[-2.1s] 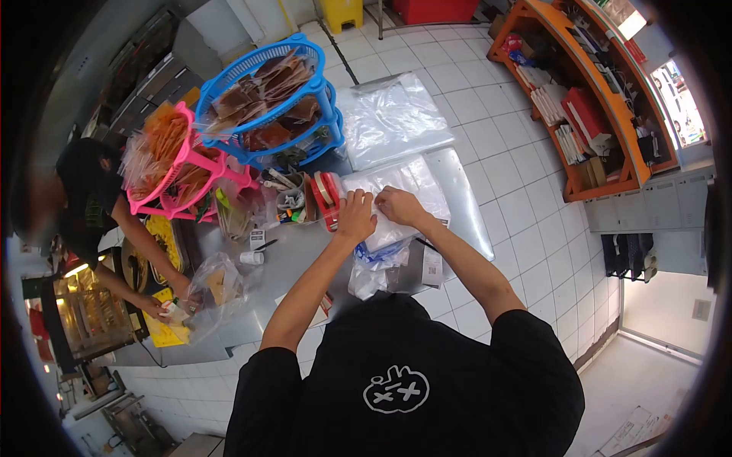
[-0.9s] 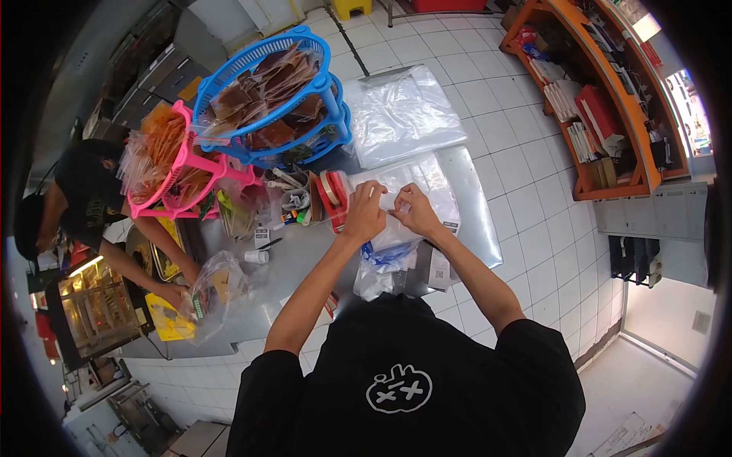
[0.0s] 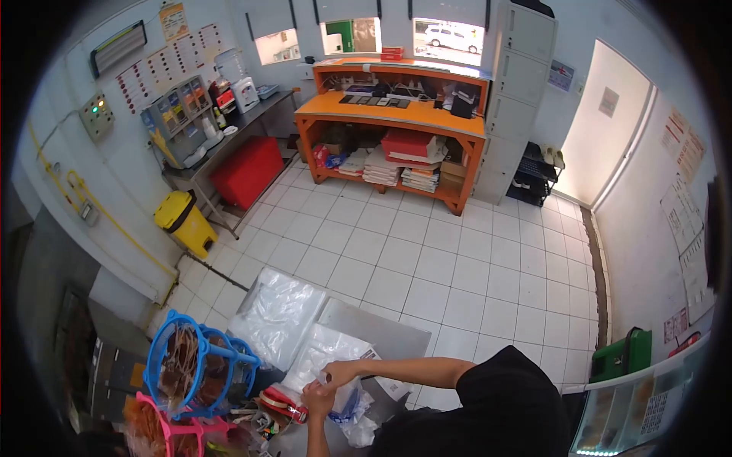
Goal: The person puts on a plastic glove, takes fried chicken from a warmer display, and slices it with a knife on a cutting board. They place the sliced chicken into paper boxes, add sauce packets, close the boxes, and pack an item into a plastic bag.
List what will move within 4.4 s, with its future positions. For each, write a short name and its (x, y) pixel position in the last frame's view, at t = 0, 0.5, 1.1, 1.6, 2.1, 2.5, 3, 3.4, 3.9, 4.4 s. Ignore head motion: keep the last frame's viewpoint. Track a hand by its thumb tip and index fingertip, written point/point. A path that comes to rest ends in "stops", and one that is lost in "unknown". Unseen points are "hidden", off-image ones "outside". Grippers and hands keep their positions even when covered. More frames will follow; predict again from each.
clear plastic bag: (328, 361) (320, 364) (337, 424) outside outside outside outside outside outside outside
left hand: (336, 388)/(327, 387) (343, 389)/(317, 379) (345, 390)/(332, 378) outside outside outside unknown
right hand: (324, 393)/(325, 383) (306, 380)/(310, 378) (360, 409)/(356, 413) outside outside outside outside outside outside outside

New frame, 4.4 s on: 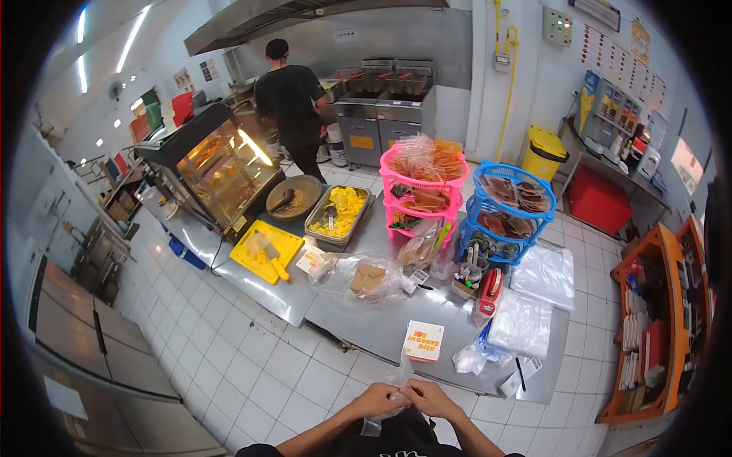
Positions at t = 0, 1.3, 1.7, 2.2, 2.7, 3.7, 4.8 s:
clear plastic bag: (391, 394) (330, 327) (346, 347) (369, 352) (360, 351) (391, 353) (372, 340)
white paper box with orange lettering: (423, 340) (423, 340) (423, 340) (423, 340) (420, 335) (413, 373) (409, 347)
left hand: (407, 400)/(397, 403) (279, 360)/(274, 364) (293, 366)/(286, 369) (344, 323)/(345, 318) (336, 324)/(338, 324) (400, 357)/(403, 359) (352, 328)/(350, 328)
right hand: (403, 390)/(409, 396) (392, 315)/(399, 317) (405, 319)/(414, 318) (406, 332)/(419, 333) (403, 343)/(428, 322) (419, 368)/(428, 369) (414, 344)/(410, 337)

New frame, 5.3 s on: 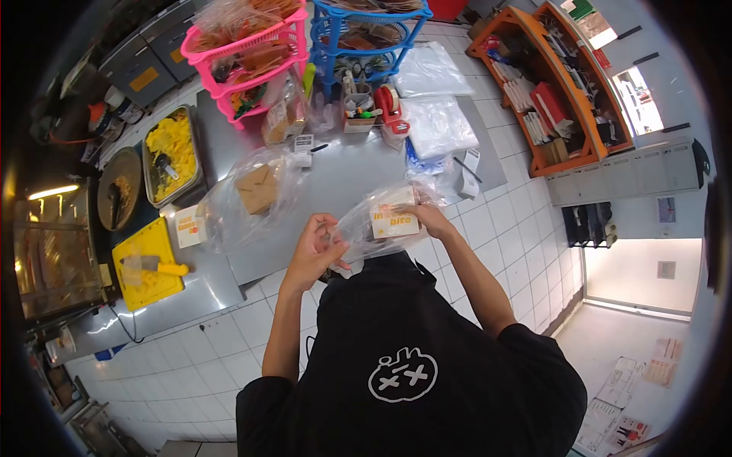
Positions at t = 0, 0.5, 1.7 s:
clear plastic bag: (372, 225) (383, 197) (418, 179)
white paper box with orange lettering: (393, 214) (383, 183) (412, 169)
left hand: (346, 241)/(338, 223) (357, 209)/(354, 203) (397, 191)/(377, 179)
right hand: (396, 209)/(396, 197) (391, 178)/(383, 171) (475, 157)/(484, 152)

